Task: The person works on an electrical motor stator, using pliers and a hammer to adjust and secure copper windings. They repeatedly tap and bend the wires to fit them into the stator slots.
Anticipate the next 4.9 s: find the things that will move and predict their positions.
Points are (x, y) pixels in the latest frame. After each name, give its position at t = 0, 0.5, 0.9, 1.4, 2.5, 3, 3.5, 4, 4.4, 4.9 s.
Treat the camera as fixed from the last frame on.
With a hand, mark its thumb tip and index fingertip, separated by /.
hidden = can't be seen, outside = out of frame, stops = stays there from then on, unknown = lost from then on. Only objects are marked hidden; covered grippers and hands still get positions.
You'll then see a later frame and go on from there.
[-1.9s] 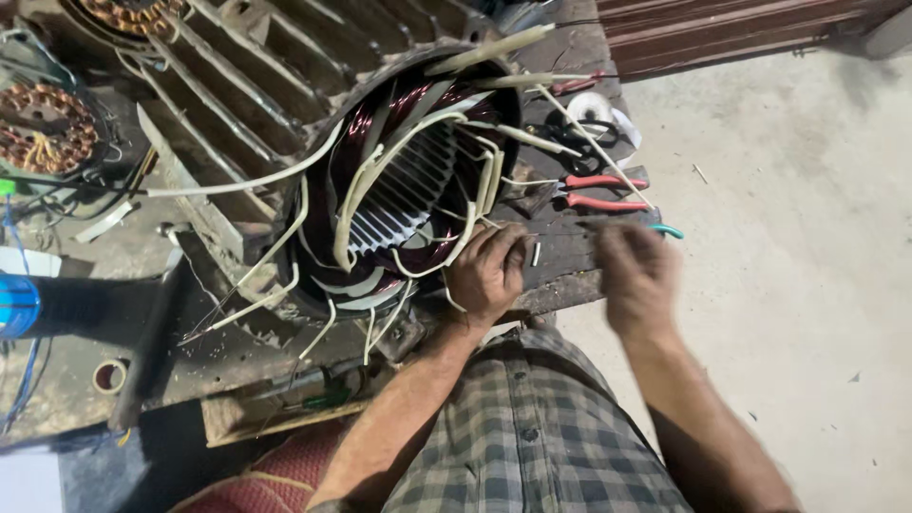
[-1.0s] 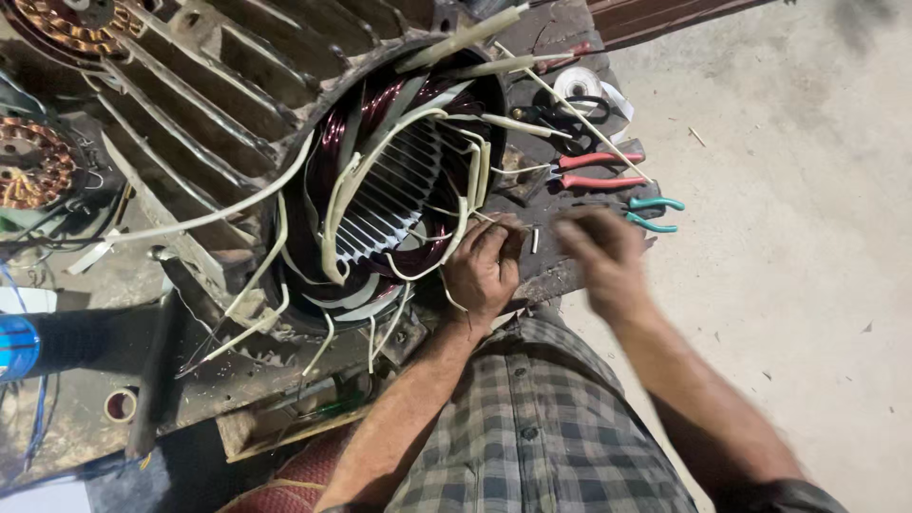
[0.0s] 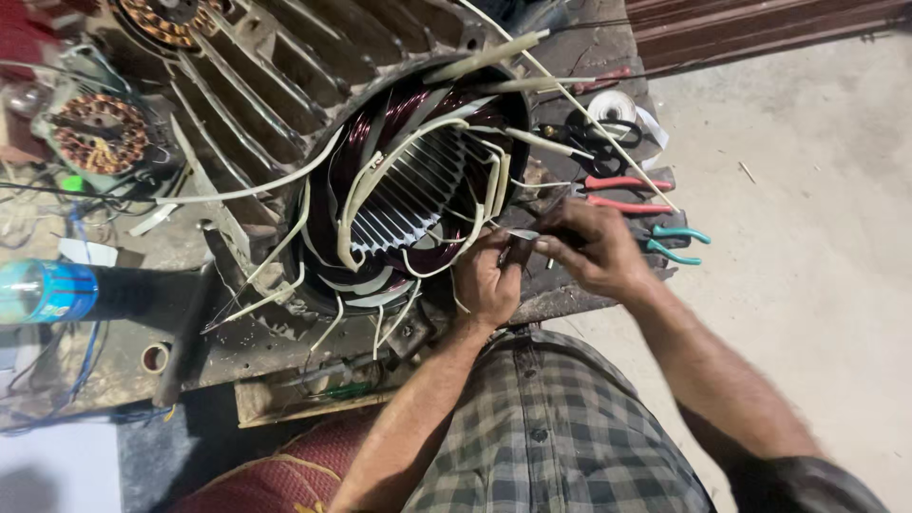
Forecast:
metal scraping knife: (539, 237) (515, 238) (552, 222) (550, 226) (584, 203) (531, 243) hidden hidden hidden hidden
left hand: (522, 244)/(524, 235) (519, 242)/(521, 236) (521, 229)/(527, 229) (515, 228)/(522, 235) (517, 238)/(521, 229) (509, 256)/(516, 241) (503, 257)/(517, 241) (505, 254)/(519, 241) (518, 254)/(519, 238) (512, 247)/(517, 238)
right hand: (545, 247)/(548, 241) (529, 248)/(527, 229) (554, 233)/(548, 204) (555, 229)/(543, 203) (595, 221)/(580, 208) (515, 256)/(522, 216) (521, 266)/(525, 225) (526, 267)/(518, 241) (563, 274)/(557, 240) (565, 277)/(533, 223)

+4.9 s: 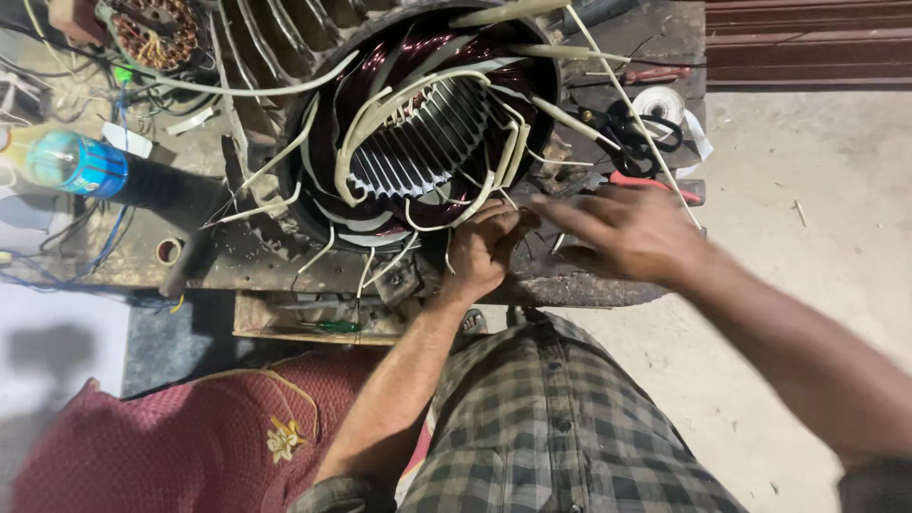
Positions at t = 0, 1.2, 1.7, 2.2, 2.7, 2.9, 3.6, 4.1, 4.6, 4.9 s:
metal scraping knife: hidden (592, 133) hidden hidden hidden (515, 225) (573, 309) (568, 319) (560, 318) (528, 314)
thin sleeved copper lead wire: (509, 198) hidden hidden (477, 206) (462, 206) (459, 207) (463, 212) (460, 212) stops
left hand: (520, 228)/(526, 220) (506, 223)/(516, 227) (492, 228)/(501, 233) (495, 225)/(499, 228) (483, 225)/(486, 219) (478, 227)/(485, 222) stops
right hand: (562, 266)/(535, 203) (578, 154)/(572, 132) (618, 156)/(619, 145) (590, 207)/(592, 191) (584, 242)/(593, 220) (512, 240)/(517, 228) (604, 252)/(604, 239) (596, 253)/(600, 239) (597, 253)/(598, 240) (534, 246)/(536, 248)

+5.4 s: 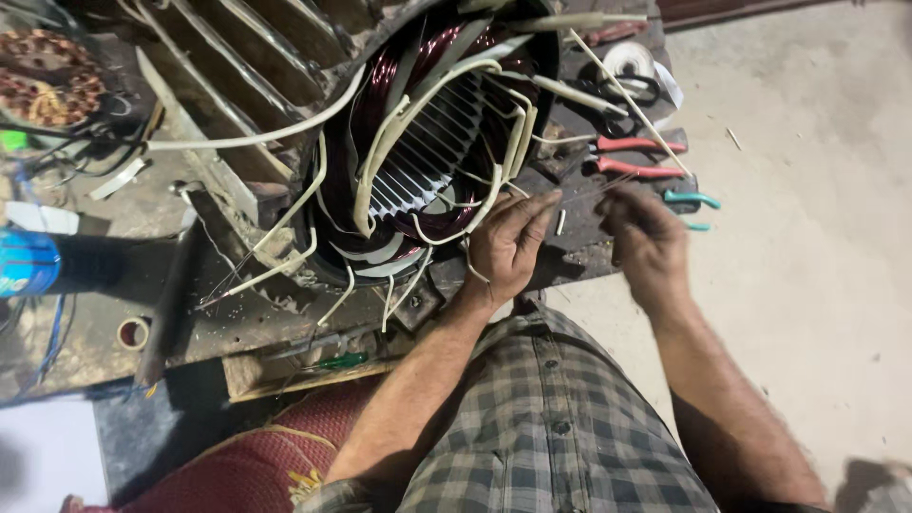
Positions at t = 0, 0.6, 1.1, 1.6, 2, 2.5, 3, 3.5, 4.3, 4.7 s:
metal scraping knife: (617, 242) hidden hidden hidden (659, 119) (657, 128) hidden hidden (614, 186) (615, 158)
thin sleeved copper lead wire: (517, 190) (523, 175) (523, 180) (521, 184) (524, 180) (524, 178) (527, 178) (533, 177) (514, 164) (513, 164)
left hand: (548, 213)/(555, 195) (554, 201)/(557, 189) (553, 205)/(555, 197) (550, 210)/(554, 203) (533, 219)/(543, 201) (539, 216)/(550, 193) (537, 216)/(556, 196) (554, 202)/(549, 192) (504, 177)/(499, 173) (512, 181)/(507, 178)
right hand: (616, 209)/(609, 194) (614, 218)/(627, 231) (611, 237)/(632, 242) (631, 242)/(641, 223) (581, 191)/(585, 180) (575, 202)/(586, 181) (570, 221)/(597, 198) (681, 218)/(673, 219) (631, 189)/(621, 185) (627, 173)/(610, 157)

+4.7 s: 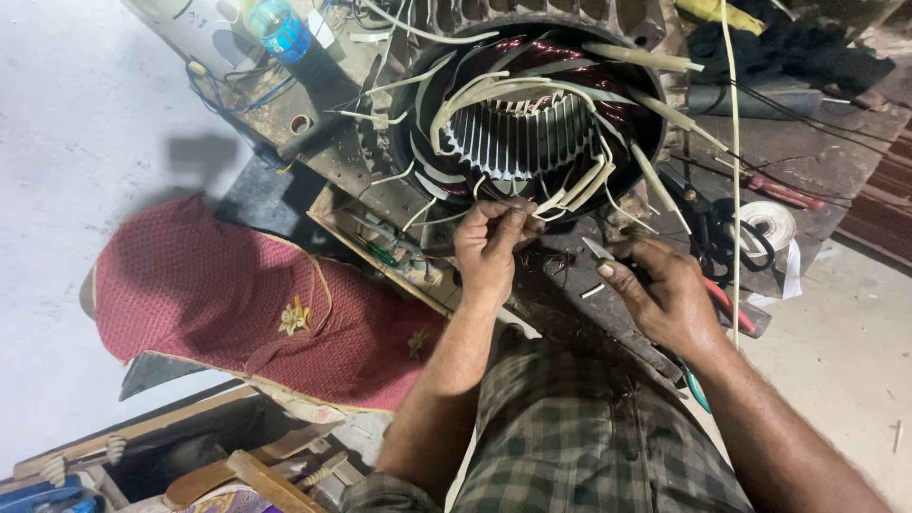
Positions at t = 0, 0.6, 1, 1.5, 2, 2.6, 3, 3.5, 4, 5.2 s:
metal scraping knife: (604, 255) (583, 263) (596, 268) (595, 276) (597, 284) (600, 294) (660, 299) (671, 274) (596, 287) (693, 272)
thin sleeved copper lead wire: (527, 204) (483, 191) (498, 202) (511, 215) (515, 218) (520, 220) hidden hidden hidden (496, 215)
thin sleeved copper lead wire: (630, 215) (630, 215) (630, 215) (630, 215) (630, 215) (630, 215) (599, 198) (566, 205) (575, 251) (573, 253)
left hand: (517, 215)/(514, 210) (477, 217)/(483, 210) (485, 262)/(479, 231) (502, 308)/(512, 293) (521, 323)/(533, 304) (506, 303)/(507, 291) (597, 246)/(618, 207) (565, 243)/(576, 240) (556, 235)/(565, 224) (559, 238)/(571, 230)
right hand: (601, 271)/(606, 255) (585, 281)/(592, 269) (594, 286)/(601, 270) (597, 284)/(595, 276) (599, 292)/(603, 287) (598, 305)/(607, 296) (657, 311)/(660, 303) (672, 288)/(663, 276) (598, 253)/(605, 254) (586, 288)/(601, 281)

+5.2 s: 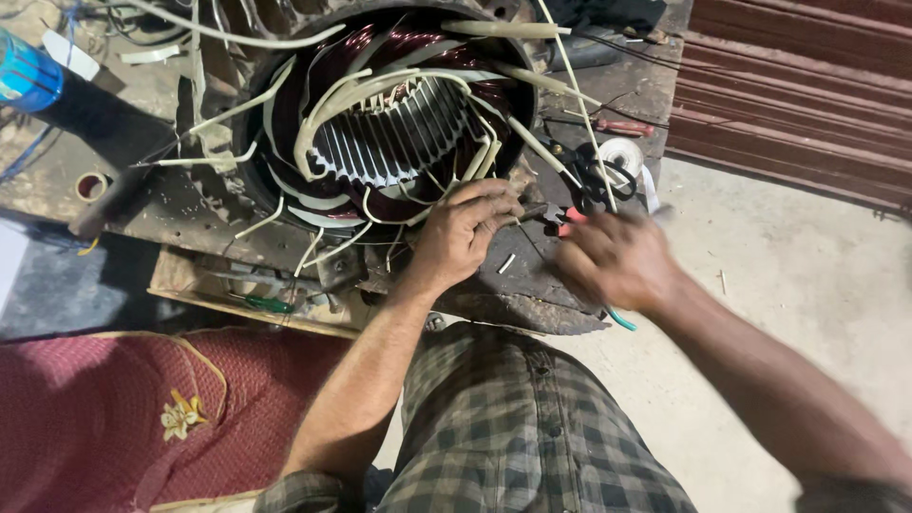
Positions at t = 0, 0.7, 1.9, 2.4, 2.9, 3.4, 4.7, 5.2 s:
metal scraping knife: (648, 221) (699, 313) hidden hidden hidden (675, 273) hidden (699, 226)
teal-handled pliers: (613, 311) (613, 283) (587, 269) (555, 275) (565, 285) (585, 248) (569, 253) (569, 253)
thin sleeved copper lead wire: (520, 228) (514, 199) (503, 186) (512, 186) (509, 199) (518, 186) (497, 178) (509, 176)
left hand: (506, 219)/(518, 207) (551, 242)/(551, 245) (529, 283)/(534, 276) (527, 286)/(530, 282) (525, 296)/(529, 292) (490, 235)/(476, 217) (511, 215)/(519, 205) (521, 214)/(531, 203)
right hand: (551, 263)/(565, 253) (612, 308)/(621, 297) (592, 293)/(574, 273) (562, 294)/(557, 279) (563, 303)/(575, 286) (580, 273)/(594, 249) (579, 259)/(613, 253) (594, 274)/(611, 252)

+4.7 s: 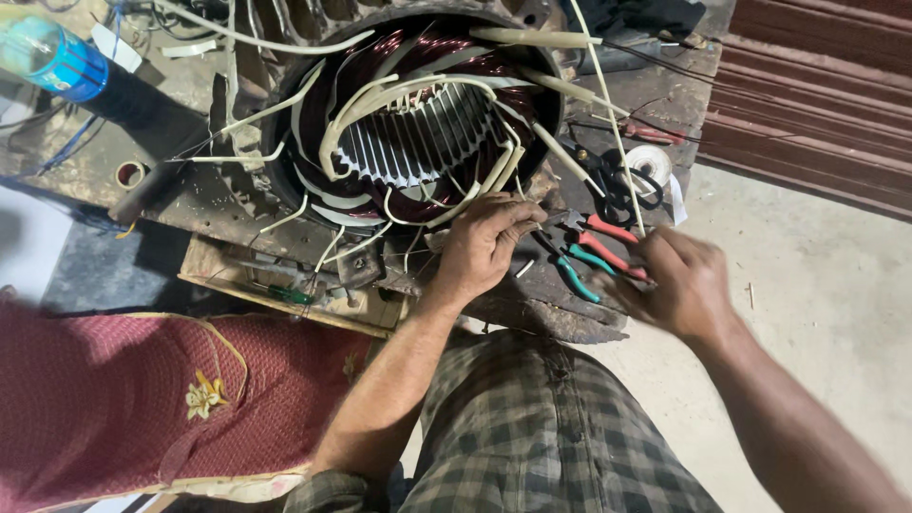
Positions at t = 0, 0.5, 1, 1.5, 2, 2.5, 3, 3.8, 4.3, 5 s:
metal scraping knife: hidden (725, 240) (708, 178) (777, 178) (717, 165) (661, 153) (608, 141) (598, 149) (596, 151) (698, 229)
thin sleeved copper lead wire: (519, 185) (530, 184) (536, 178) (539, 169) (546, 160) hidden hidden hidden hidden hidden
thick sleeved copper lead wire: (566, 157) (566, 157) (566, 157) (566, 157) (566, 157) (566, 157) (549, 137) (538, 142) (540, 139) (537, 134)
left hand: (531, 223)/(539, 213) (541, 222)/(552, 211) (526, 224)/(547, 200) (559, 214)/(565, 201) (579, 195)/(582, 185) (582, 179)/(586, 170) (591, 168)/(588, 157) (576, 171)/(577, 155) (582, 170)/(580, 153) (582, 169)/(575, 167)
right hand: (599, 270)/(634, 265) (614, 284)/(632, 263) (593, 223)/(605, 201) (644, 248)/(661, 213) (643, 257)/(657, 258) (656, 217)/(636, 241) (615, 189)/(613, 162) (604, 160)/(596, 157) (606, 160)/(595, 165) (716, 172)/(697, 182)

